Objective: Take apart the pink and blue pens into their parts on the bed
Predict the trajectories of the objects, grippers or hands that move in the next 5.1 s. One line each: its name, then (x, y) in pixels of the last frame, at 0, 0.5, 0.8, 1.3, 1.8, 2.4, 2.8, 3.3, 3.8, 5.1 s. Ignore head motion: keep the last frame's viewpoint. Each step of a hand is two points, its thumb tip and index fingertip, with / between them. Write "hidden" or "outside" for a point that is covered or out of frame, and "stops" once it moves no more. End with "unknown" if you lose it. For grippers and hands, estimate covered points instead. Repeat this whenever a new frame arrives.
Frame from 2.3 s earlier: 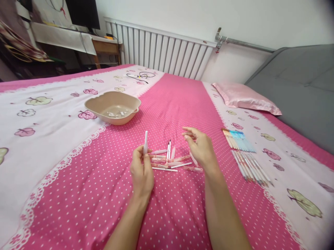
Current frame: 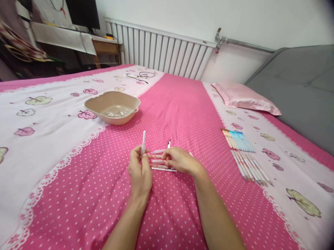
white pen refill: (144, 137) (148, 138) (158, 142) (164, 144) (163, 144) (161, 146) (161, 145) hidden hidden hidden
translucent pink pen grip section: (143, 149) (146, 150) (152, 153) (156, 154) (156, 154) (156, 154) (157, 154) (157, 154) (163, 151) (165, 153)
pink patterned pen barrel: (159, 161) (171, 135) (180, 129) (178, 128) (173, 130) (168, 133) (169, 133) (169, 133) (172, 136) (170, 136)
left hand: (144, 155)/(145, 149) (147, 154)/(148, 149) (153, 157)/(155, 152) (156, 159)/(160, 153) (156, 158)/(160, 153) (157, 157)/(160, 150) (161, 156)/(161, 150) (162, 156)/(162, 152) (162, 156)/(167, 153) (167, 159)/(169, 158)
right hand: (168, 163)/(165, 162) (170, 143)/(170, 143) (177, 132)/(178, 131) (174, 132)/(173, 129) (168, 137)/(166, 132) (164, 143)/(162, 136) (164, 143)/(163, 135) (163, 142)/(164, 138) (166, 145)/(165, 134) (163, 148)/(164, 138)

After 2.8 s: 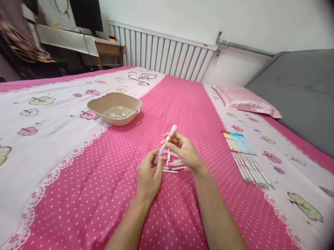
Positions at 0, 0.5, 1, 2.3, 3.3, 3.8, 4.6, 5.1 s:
translucent pink pen grip section: (158, 156) (159, 155) (164, 152) stops
left hand: (162, 157)/(163, 151) (163, 157)/(164, 153) (164, 157)/(168, 154) (168, 160)/(170, 160) stops

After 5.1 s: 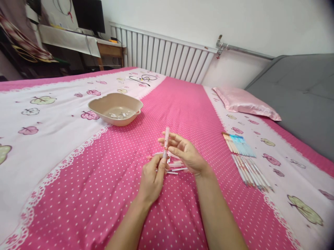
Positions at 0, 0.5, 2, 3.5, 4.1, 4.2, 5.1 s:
translucent pink pen grip section: (165, 155) (166, 156) (166, 156) (165, 155) (163, 156) (162, 156) (151, 155)
pink patterned pen barrel: (167, 138) (168, 138) (167, 139) (168, 138) (167, 139) (167, 139) (140, 137)
left hand: (165, 160)/(169, 160) (166, 161)/(170, 163) (168, 160)/(170, 165) (167, 158)/(172, 159) (167, 159)/(167, 156) (166, 159)/(166, 157) (151, 150)/(153, 149)
right hand: (168, 149)/(164, 135) (166, 151)/(164, 137) (166, 154)/(160, 145) (164, 152)/(162, 145) (162, 152)/(160, 146) (162, 153)/(160, 147) (154, 163)/(151, 148)

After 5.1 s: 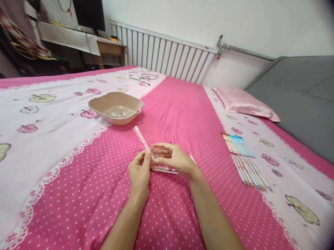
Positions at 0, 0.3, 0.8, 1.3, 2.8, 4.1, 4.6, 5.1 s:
translucent pink pen grip section: (151, 154) (151, 154) (154, 157) (154, 153) (205, 146) (271, 185) stops
pink patterned pen barrel: (140, 136) (141, 136) (137, 143) (134, 146) (200, 130) (254, 180) stops
left hand: (151, 150)/(154, 148) (153, 150)/(153, 150) (148, 149)/(146, 151) (148, 149)/(144, 150) (197, 211)/(197, 191) (196, 203)/(195, 188) stops
right hand: (154, 163)/(151, 147) (154, 166)/(151, 149) (159, 165)/(158, 157) (159, 159)/(160, 157) (206, 148)/(203, 146) (276, 184)/(275, 185) stops

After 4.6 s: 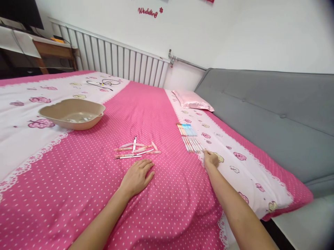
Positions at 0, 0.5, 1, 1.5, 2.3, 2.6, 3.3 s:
left hand: (153, 172)/(154, 165) (153, 172)/(154, 165) (153, 172)/(154, 165) (153, 172)/(154, 165) (152, 174)/(154, 167) (152, 174)/(154, 168) (134, 153)/(136, 153)
right hand: (205, 150)/(206, 152) (204, 150)/(205, 151) (205, 150)/(206, 151) (206, 149)/(206, 149) (195, 147)/(201, 140) (169, 136)/(171, 130) (142, 147)/(140, 147)

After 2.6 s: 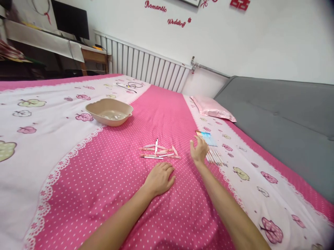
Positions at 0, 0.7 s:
left hand: (175, 176)/(175, 170) (159, 152)/(161, 152)
right hand: (192, 140)/(195, 135) (165, 147)/(163, 147)

